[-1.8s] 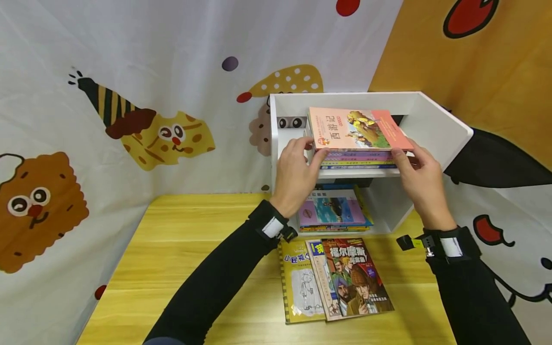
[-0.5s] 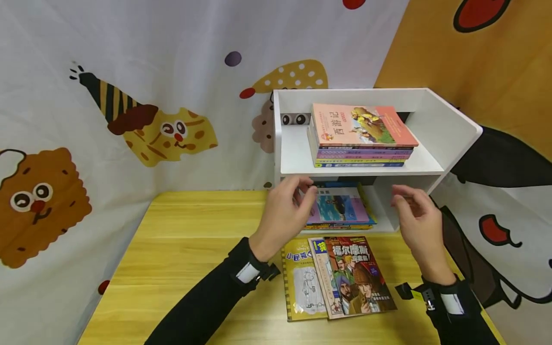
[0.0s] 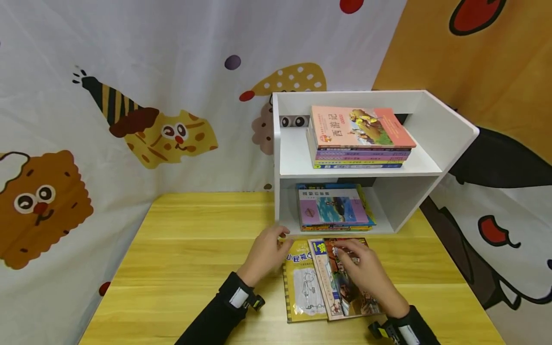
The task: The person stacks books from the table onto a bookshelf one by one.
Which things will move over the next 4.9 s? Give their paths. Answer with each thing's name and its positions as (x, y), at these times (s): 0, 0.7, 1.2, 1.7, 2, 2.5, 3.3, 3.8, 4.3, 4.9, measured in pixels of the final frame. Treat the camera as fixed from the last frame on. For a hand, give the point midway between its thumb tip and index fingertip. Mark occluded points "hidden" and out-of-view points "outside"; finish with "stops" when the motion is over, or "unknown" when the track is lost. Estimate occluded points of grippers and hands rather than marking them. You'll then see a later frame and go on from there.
yellow diary book: (306, 279) (306, 279) (306, 279) (308, 281) (309, 279) (288, 266) (291, 251) (305, 257) (303, 255) (295, 235)
left hand: (294, 237) (288, 247) (291, 244) (300, 244) (301, 240) (283, 224) (271, 220) (274, 226) (276, 225) (262, 215)
right hand: (340, 248) (315, 258) (316, 259) (317, 258) (318, 256) (321, 251) (320, 250) (332, 245) (329, 237) (349, 225)

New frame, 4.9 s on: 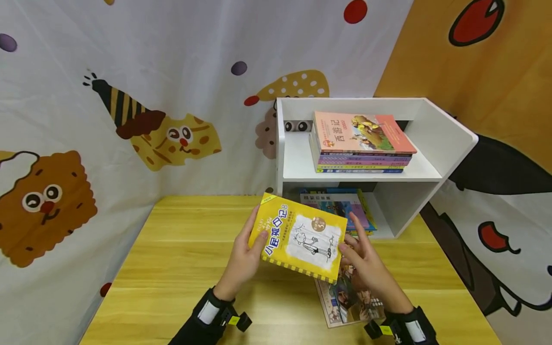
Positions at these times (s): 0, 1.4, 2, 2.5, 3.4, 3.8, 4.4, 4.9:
yellow diary book: (298, 237) (327, 229) (338, 222) (339, 223) (336, 219) (336, 217) (335, 211) (333, 208)
left hand: (265, 217) (295, 227) (311, 218) (317, 225) (317, 233) (317, 231) (315, 232) (312, 236)
right hand: (351, 229) (368, 225) (378, 221) (373, 227) (368, 232) (368, 231) (363, 224) (361, 221)

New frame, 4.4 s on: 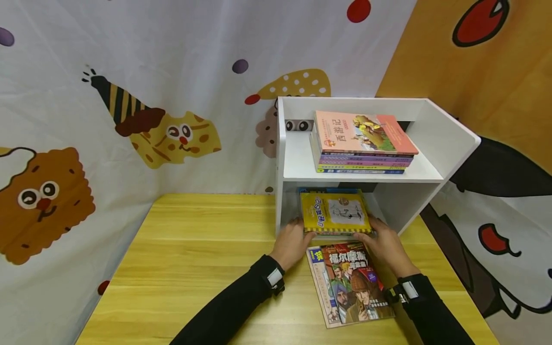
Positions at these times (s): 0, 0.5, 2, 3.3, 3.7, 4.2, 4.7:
dark red detective book: (355, 282) (355, 282) (355, 282) (355, 280) (355, 271) (333, 263) (324, 257)
left hand: (315, 232) (311, 236) (316, 227) (325, 262) (317, 243) (314, 232) (302, 234)
right hand: (363, 225) (361, 221) (376, 237) (369, 264) (371, 250) (348, 242) (340, 237)

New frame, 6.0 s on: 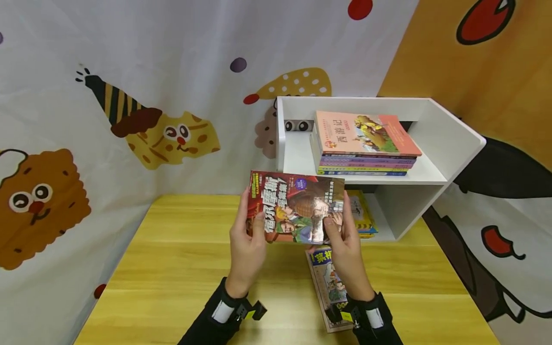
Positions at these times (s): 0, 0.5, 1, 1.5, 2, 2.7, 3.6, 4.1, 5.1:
dark red detective book: (296, 208) (303, 209) (310, 211) (332, 199) (354, 169) (372, 159) (375, 150) (371, 141) (366, 132)
left hand: (257, 200) (264, 201) (270, 205) (286, 190) (311, 154) (332, 160) (334, 158) (334, 153) (334, 144)
right hand: (341, 205) (349, 204) (358, 203) (387, 201) (410, 178) (416, 169) (419, 162) (417, 151) (407, 140)

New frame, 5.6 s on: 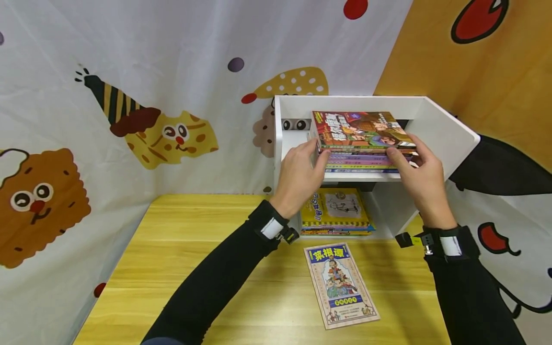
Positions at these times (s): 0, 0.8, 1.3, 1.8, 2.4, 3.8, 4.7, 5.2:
beige book with blue title banner: (340, 283) (340, 283) (340, 283) (340, 283) (340, 283) (336, 273) (324, 258) (321, 241)
left hand: (329, 145) (305, 208) (302, 236) (305, 246) (313, 255) (316, 243) (306, 229) (295, 217)
right hand: (403, 139) (383, 210) (348, 242) (348, 251) (343, 259) (352, 247) (336, 229) (365, 231)

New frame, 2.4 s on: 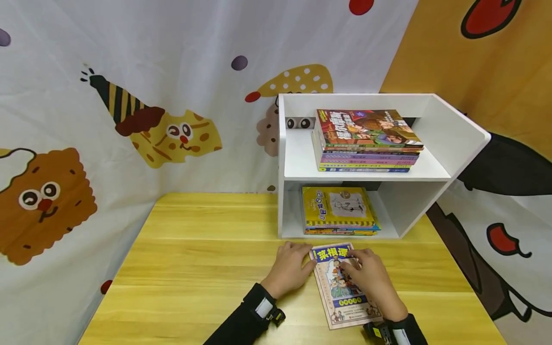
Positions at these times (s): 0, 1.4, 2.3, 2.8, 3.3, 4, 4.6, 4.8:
beige book with blue title banner: (344, 284) (340, 274) (328, 259) (325, 241) (327, 229) (337, 230) (339, 221) (339, 224)
left hand: (317, 255) (320, 243) (310, 229) (299, 216) (296, 213) (309, 226) (314, 218) (314, 222)
right hand: (348, 260) (357, 247) (340, 229) (371, 231) (376, 236) (384, 228) (383, 217) (380, 221)

